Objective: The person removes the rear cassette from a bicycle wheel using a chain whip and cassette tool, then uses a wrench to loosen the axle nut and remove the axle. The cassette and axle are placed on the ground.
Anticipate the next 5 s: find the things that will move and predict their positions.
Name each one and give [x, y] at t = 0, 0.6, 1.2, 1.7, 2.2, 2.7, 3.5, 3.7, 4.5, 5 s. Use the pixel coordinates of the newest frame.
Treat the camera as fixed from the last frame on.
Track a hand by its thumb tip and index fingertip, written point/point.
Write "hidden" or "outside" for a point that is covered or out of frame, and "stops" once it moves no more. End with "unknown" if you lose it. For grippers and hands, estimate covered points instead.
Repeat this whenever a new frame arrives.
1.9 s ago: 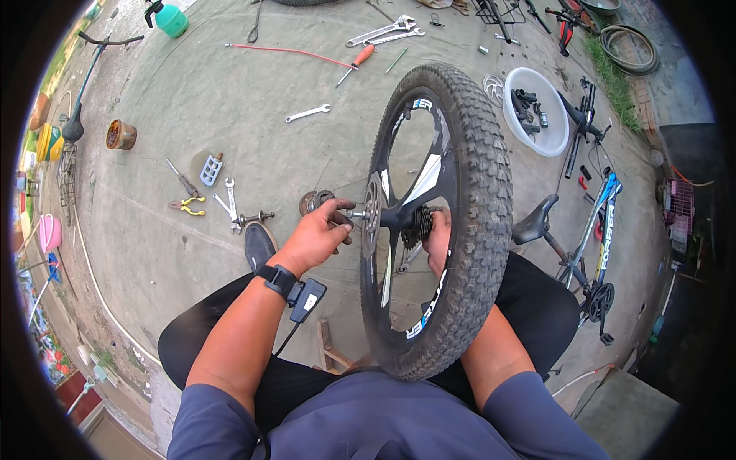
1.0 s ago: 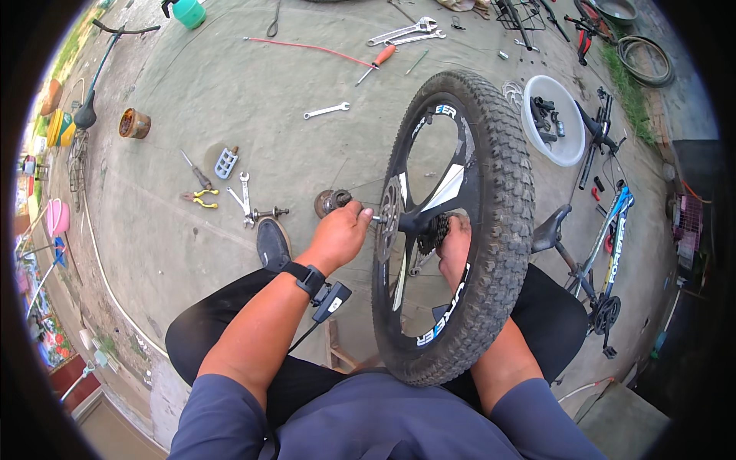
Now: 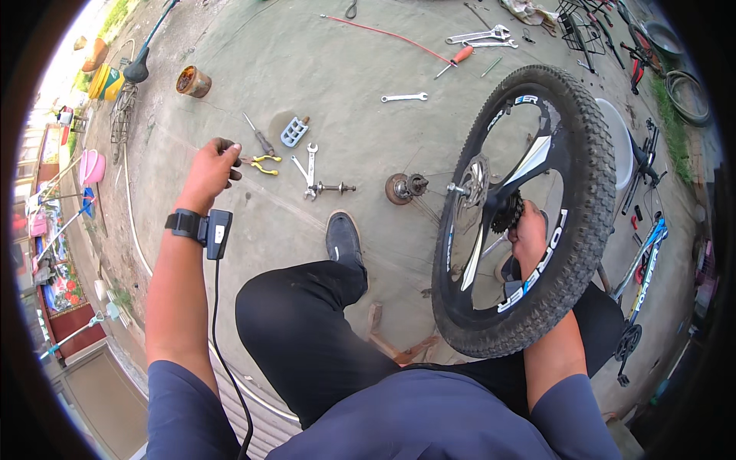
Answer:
black bicycle wheel with cassette and disc rotor: [509, 207] [539, 229] [543, 235] [545, 237] [536, 230] [530, 229] [529, 227] [529, 228] [530, 224] [516, 212]
shiny silver open-ended wrench: [312, 168] [312, 168] [315, 168] [323, 177] [379, 161] [423, 197] [427, 221] [423, 231] [305, 219] [308, 212]
left hand: [238, 145]/[237, 151] [313, 184]/[304, 176] [313, 176]/[308, 164] [321, 182]/[316, 172] [389, 164]/[383, 161] [441, 205]/[427, 197] [448, 202]/[439, 214] [449, 200]/[444, 216] [311, 212]/[313, 205] [459, 132]/[430, 86]
right hand: [524, 201]/[515, 206] [544, 224]/[528, 218] [539, 225]/[532, 221] [539, 228]/[529, 223] [530, 214]/[523, 204] [528, 209]/[522, 203] [526, 209]/[521, 201] [526, 209]/[520, 202] [533, 206]/[528, 199] [521, 198]/[510, 192]

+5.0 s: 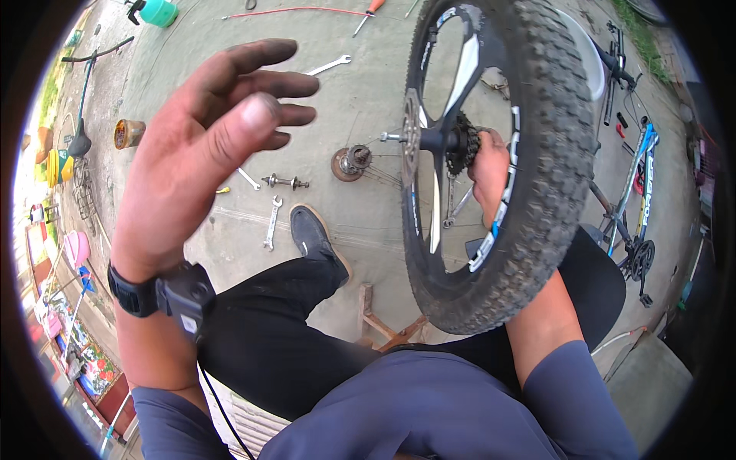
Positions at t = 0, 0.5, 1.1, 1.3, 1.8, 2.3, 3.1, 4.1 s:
black bicycle wheel with cassette and disc rotor: [483, 149] [453, 137] [427, 97] [366, 118] [348, 123] [411, 86] [443, 132] [444, 139]
dull steel double open-ended wrench: [450, 201] [450, 201] [450, 201] [450, 201] [447, 191] [449, 190] [605, 155] [484, 107]
silver combination wrench: [462, 204] [462, 204] [471, 199] [469, 195] [455, 188] [453, 188] [653, 181] [578, 190]
left hand: [275, 95]/[284, 46] [477, 213]/[358, 87] [415, 152]/[377, 121] [357, 188]/[356, 212] [333, 217]/[335, 247] [453, 146]/[369, 122] [485, 184]/[468, 95] [496, 149]/[465, 109]
right hand: [484, 132]/[471, 129] [484, 150]/[479, 152] [449, 212]/[469, 212] [448, 204]/[475, 200] [443, 202]/[463, 195] [439, 201]/[450, 195] [597, 128]/[569, 108] [466, 180]/[504, 63]

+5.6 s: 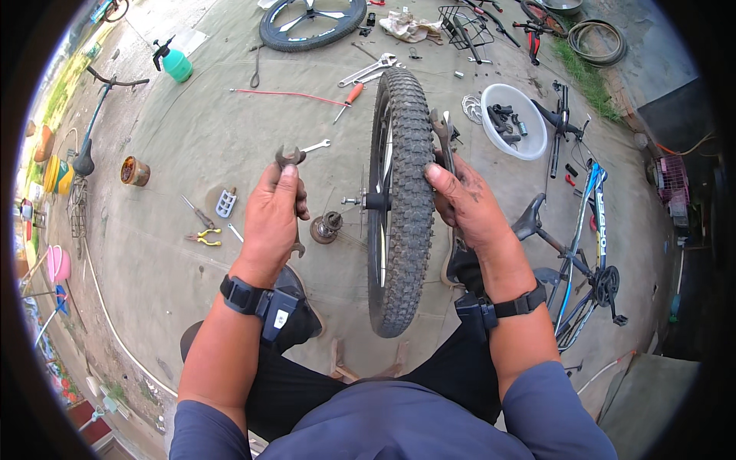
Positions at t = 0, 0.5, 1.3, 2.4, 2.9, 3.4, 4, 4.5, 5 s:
black bicycle wheel with cassette and disc rotor: [399, 202] [392, 192] [390, 190] [352, 209] [361, 208] [370, 212] [405, 224] [403, 222] [373, 217]
dull steel double open-ended wrench: [292, 202] [336, 223] [331, 213] hidden hidden hidden [338, 260] [341, 257] [331, 258]
silver combination wrench: [450, 172] [435, 165] [438, 163] [423, 253] [420, 250] [419, 250] hidden hidden [438, 254]
left hand: [289, 169]/[304, 163] [341, 222]/[337, 213] [337, 208]/[334, 206] [337, 214]/[339, 204] [339, 208]/[344, 199] [340, 215]/[336, 211] [343, 216]/[346, 224] [342, 211]/[346, 220] [334, 207]/[338, 215]
right hand: [430, 168]/[415, 160] [419, 183]/[412, 168] [412, 191]/[394, 166] [411, 230]/[406, 233] [410, 223]/[405, 225] [415, 205]/[407, 211] [410, 213]/[404, 221] [429, 209]/[419, 222] [433, 212]/[424, 225]

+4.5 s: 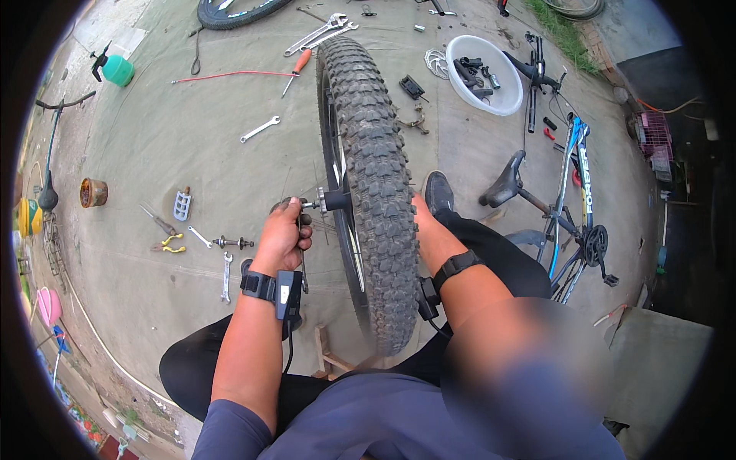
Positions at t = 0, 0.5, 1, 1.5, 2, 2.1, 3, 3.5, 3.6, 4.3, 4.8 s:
black bicycle wheel with cassette and disc rotor: [366, 200] [331, 200] [303, 202] [288, 204] [297, 201] [293, 200] [285, 200] [305, 201] [308, 202] [325, 194] [324, 194]
silver combination wrench: hidden [409, 235] [395, 231] [376, 267] hidden hidden hidden hidden [403, 287] stops
rusty double open-ended wrench: [369, 277] [369, 277] [369, 277] [369, 277] [369, 280] [373, 279] [377, 268] [398, 233] [416, 219] [585, 160] [444, 183]
left hand: [295, 198]/[301, 207] [284, 196]/[292, 203] [269, 213]/[277, 211] [280, 206]/[292, 214] [281, 206]/[293, 215] [280, 209]/[294, 216] [277, 211]/[289, 212] [277, 201]/[287, 213] [263, 209]/[273, 214] [286, 209]/[293, 196] [286, 207]/[295, 194]
right hand: [394, 181]/[385, 196] [399, 183]/[390, 200] [398, 212]/[388, 222] [373, 269]/[375, 265] [370, 279]/[367, 279] [372, 277]/[371, 276] [378, 259]/[381, 256] [389, 239]/[397, 241] [405, 223]/[414, 226] [536, 176]/[518, 160] [420, 201]/[416, 186]

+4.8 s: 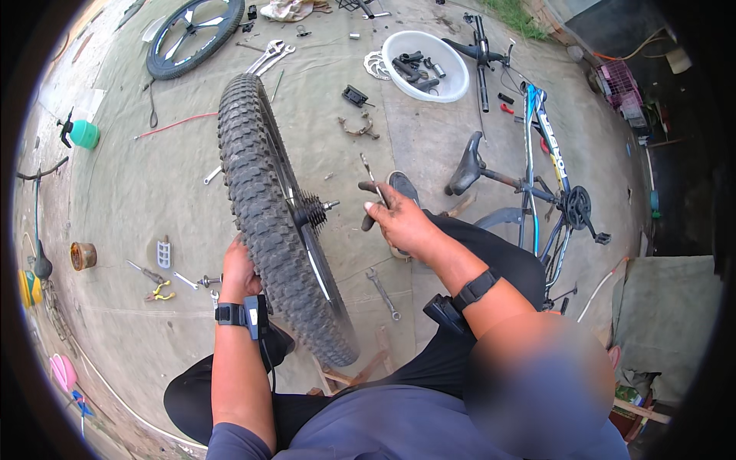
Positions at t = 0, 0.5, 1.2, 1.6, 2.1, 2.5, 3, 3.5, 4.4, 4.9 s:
black bicycle wheel with cassette and disc rotor: [284, 219] [287, 217] [283, 219] [281, 220] [278, 221] [280, 220] [286, 219] [280, 222] [339, 209] [343, 207]
rusty double open-ended wrench: [375, 184] [352, 235] [346, 236] [348, 238] [366, 192] [352, 187] [341, 185] [339, 169] [343, 175] [345, 178]
right hand: [367, 206]/[363, 192] [342, 231]/[342, 228] [336, 219]/[340, 233] [336, 222]/[338, 234] [357, 178]/[369, 181] [347, 181]/[363, 179] [337, 174]/[348, 168] [322, 177]/[329, 183] [343, 179]/[343, 194] [342, 182]/[346, 198]

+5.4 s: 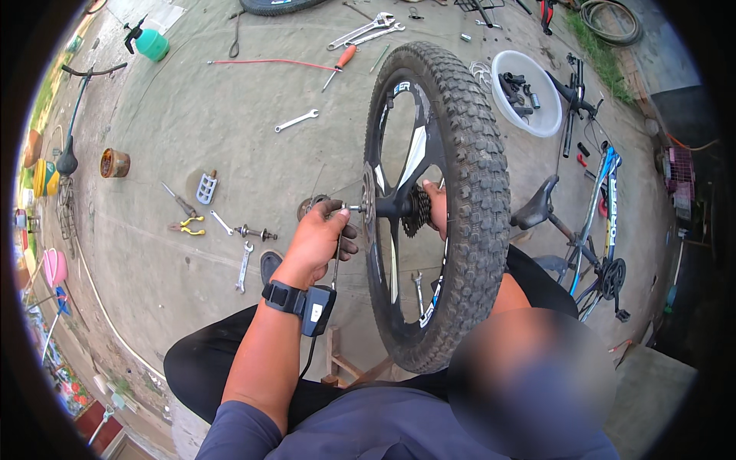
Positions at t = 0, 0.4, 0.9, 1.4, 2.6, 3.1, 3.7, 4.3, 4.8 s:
black bicycle wheel with cassette and disc rotor: [423, 208] [418, 210] [422, 213] [422, 216] [345, 206] [352, 208] [391, 215] [418, 213] [426, 210]
dull steel double open-ended wrench: [338, 247] [330, 218] [331, 211] [332, 218] hidden hidden [325, 233] [335, 226] [330, 218]
rusty double open-ended wrench: [442, 184] hidden hidden hidden [437, 179] [428, 192] [434, 191] hidden hidden
left hand: [345, 209]/[345, 208] [331, 193]/[340, 195] [347, 214]/[341, 208] [343, 204]/[341, 219] [307, 203]/[310, 218] [314, 213]/[324, 206] [330, 204]/[335, 219] [346, 204]/[346, 218] [347, 213]/[342, 204]
right hand: [418, 177]/[416, 195] [438, 178]/[433, 197] [419, 176]/[414, 196] [421, 178]/[416, 198] [415, 184]/[408, 200] [408, 204]/[410, 217] [417, 198]/[411, 216] [427, 208]/[417, 203] [437, 196]/[436, 209]

